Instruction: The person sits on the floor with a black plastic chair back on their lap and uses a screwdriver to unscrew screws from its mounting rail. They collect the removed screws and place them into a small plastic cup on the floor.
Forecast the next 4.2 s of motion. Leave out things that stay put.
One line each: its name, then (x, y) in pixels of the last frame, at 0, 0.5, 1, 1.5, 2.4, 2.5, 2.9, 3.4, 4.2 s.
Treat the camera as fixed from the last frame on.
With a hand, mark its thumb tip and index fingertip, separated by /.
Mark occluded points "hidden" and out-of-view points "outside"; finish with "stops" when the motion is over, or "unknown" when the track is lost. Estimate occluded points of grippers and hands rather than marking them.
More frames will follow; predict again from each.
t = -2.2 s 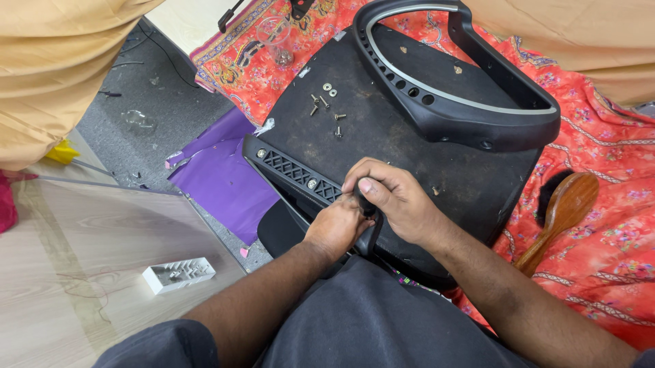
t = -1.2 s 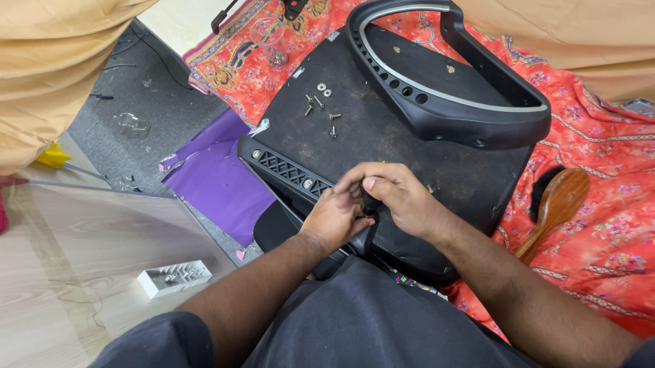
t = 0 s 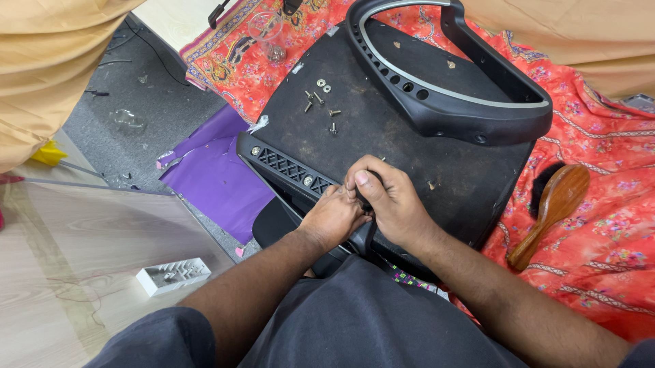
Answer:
black-handled screwdriver: (365, 200) (367, 190) (370, 192) (376, 191) (381, 184) (392, 171) (357, 123) (297, 110) (271, 112)
left hand: (370, 220)/(364, 219) (373, 220)/(372, 210) (374, 220)/(370, 213) (372, 220)/(368, 213) (372, 223)/(365, 206) (336, 196)/(324, 188) (274, 147)/(292, 158) (303, 153)/(307, 164) (292, 154)/(311, 160)
right hand: (359, 173)/(350, 192) (371, 170)/(352, 178) (368, 170)/(354, 172) (378, 168)/(363, 178) (377, 163)/(375, 159) (398, 151)/(396, 132) (375, 90)/(380, 73) (309, 98)/(318, 78) (274, 113)/(277, 86)

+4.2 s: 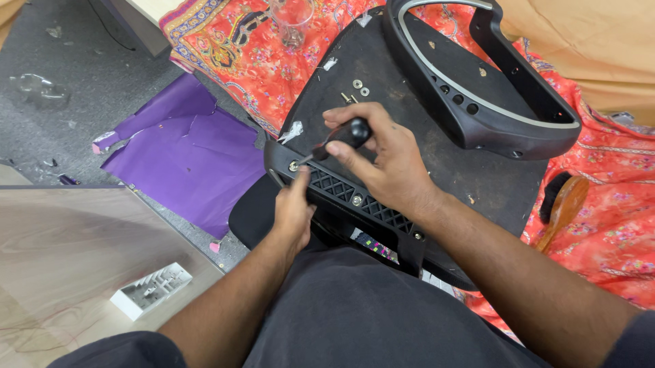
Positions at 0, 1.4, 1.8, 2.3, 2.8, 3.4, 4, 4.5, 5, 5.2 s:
black-handled screwdriver: (327, 147) (303, 155) (304, 158) (303, 159) (309, 155) (300, 155) (309, 158) (294, 159) (293, 155) (290, 155)
silver screw with washer: (294, 166) (281, 171) stops
left hand: (297, 168)/(311, 170) (276, 167)/(294, 176) (283, 190)/(287, 135) (278, 184)/(297, 133) (281, 181)/(296, 136) (283, 179)/(298, 137) (284, 180)/(298, 139) (285, 177)/(297, 137) stops
right hand: (333, 149)/(338, 117) (328, 171)/(308, 139) (322, 172)/(310, 137) (315, 179)/(309, 146) (315, 165)/(330, 118) (310, 167)/(314, 119) (315, 163)/(340, 146) (316, 178)/(296, 154) (301, 168)/(299, 150) (288, 166)/(302, 152)

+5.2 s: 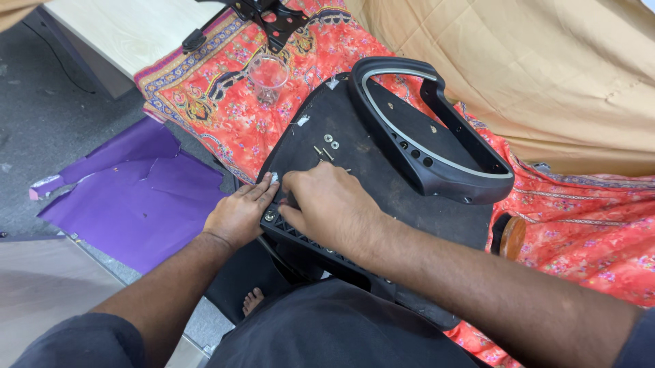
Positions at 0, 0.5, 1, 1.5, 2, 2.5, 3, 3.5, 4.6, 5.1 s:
black-handled screwdriver: (287, 201) (294, 207) (300, 199) (359, 220) (372, 236) (361, 240) (364, 242) (367, 243) (368, 236) (358, 232)
left hand: (265, 216)/(276, 180) (264, 218)/(275, 179) (263, 223)/(277, 179) (282, 246)/(302, 200) (304, 241)/(323, 210) (294, 257)/(322, 203) (306, 241)/(327, 204) (298, 249)/(321, 205) (297, 243)/(322, 205) (296, 250)/(321, 204)
right hand: (285, 212)/(297, 198) (303, 226)/(296, 208) (296, 208)/(300, 185) (367, 233)/(364, 208) (383, 250)/(373, 226) (379, 260)/(367, 239) (347, 267)/(364, 251) (389, 257)/(370, 241) (380, 246)/(368, 228) (377, 243)/(369, 225)

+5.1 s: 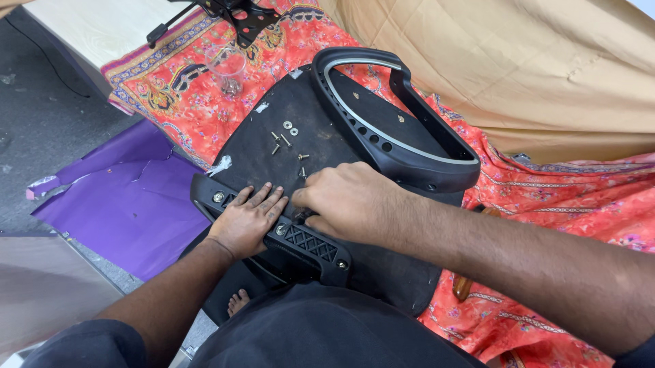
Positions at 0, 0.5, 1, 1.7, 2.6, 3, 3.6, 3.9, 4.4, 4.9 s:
black-handled screwdriver: (302, 216) (305, 210) (308, 206) (298, 218) (345, 196) (365, 187) (374, 237) (377, 245) stops
left hand: (261, 242)/(286, 196) (261, 237)/(284, 195) (261, 237)/(286, 193) (263, 240)/(289, 193) (265, 239)/(288, 194) (269, 232)/(297, 193) (305, 247)/(335, 219) stops
right hand: (322, 227)/(314, 209) (312, 217)/(309, 199) (332, 218)/(318, 194) (304, 217)/(323, 201) (296, 210)/(322, 203) (381, 178)/(388, 178) (386, 244)/(379, 219) (391, 255)/(386, 230) stops

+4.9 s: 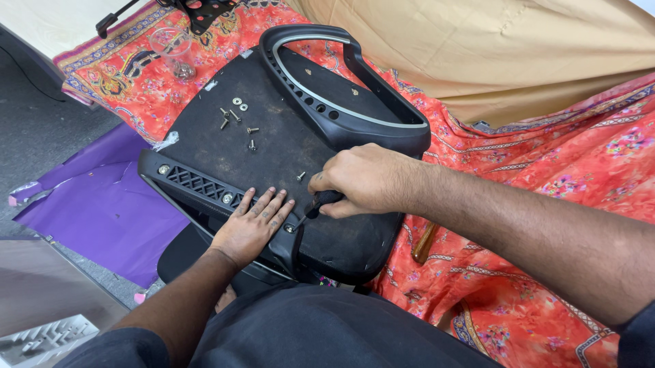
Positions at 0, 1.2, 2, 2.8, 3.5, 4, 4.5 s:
left hand: (269, 228)/(293, 199) (270, 227)/(294, 201) (273, 225)/(298, 201) (272, 228)/(298, 202) (274, 226)/(299, 202) (274, 225)/(298, 201) (273, 229)/(304, 207)
right hand: (328, 216)/(323, 194) (330, 231)/(319, 209) (330, 217)/(307, 181) (324, 227)/(313, 206) (315, 224)/(315, 201) (331, 223)/(309, 196) (337, 224)/(311, 206)

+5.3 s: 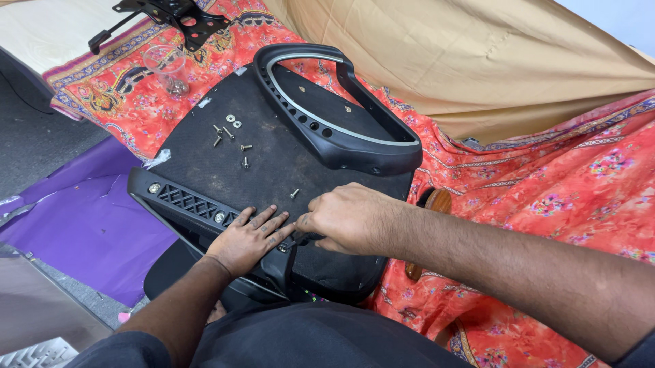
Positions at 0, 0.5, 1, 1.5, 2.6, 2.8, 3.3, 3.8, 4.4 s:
black-handled screwdriver: (304, 236) (302, 235) (302, 233) (297, 231) (326, 193) (329, 204) (323, 213) (317, 198) (317, 198)
small silver screw: (294, 193) (294, 193) (294, 193) (294, 193) (294, 193) (294, 193) (294, 192) (291, 173) hidden
left hand: (270, 244)/(295, 222) (268, 243)/(294, 221) (265, 244)/(293, 221) (266, 243)/(294, 223) (253, 268)/(282, 215) (261, 262)/(275, 215) (286, 198)/(290, 185) (284, 188)/(282, 184) (238, 151)/(229, 147)
right hand: (322, 250)/(309, 229) (316, 247)/(303, 226) (307, 250)/(311, 229) (302, 242)/(308, 218) (344, 173)/(345, 180) (355, 203)/(349, 198) (339, 228)/(335, 210) (303, 201)/(299, 172) (260, 169)/(266, 165)

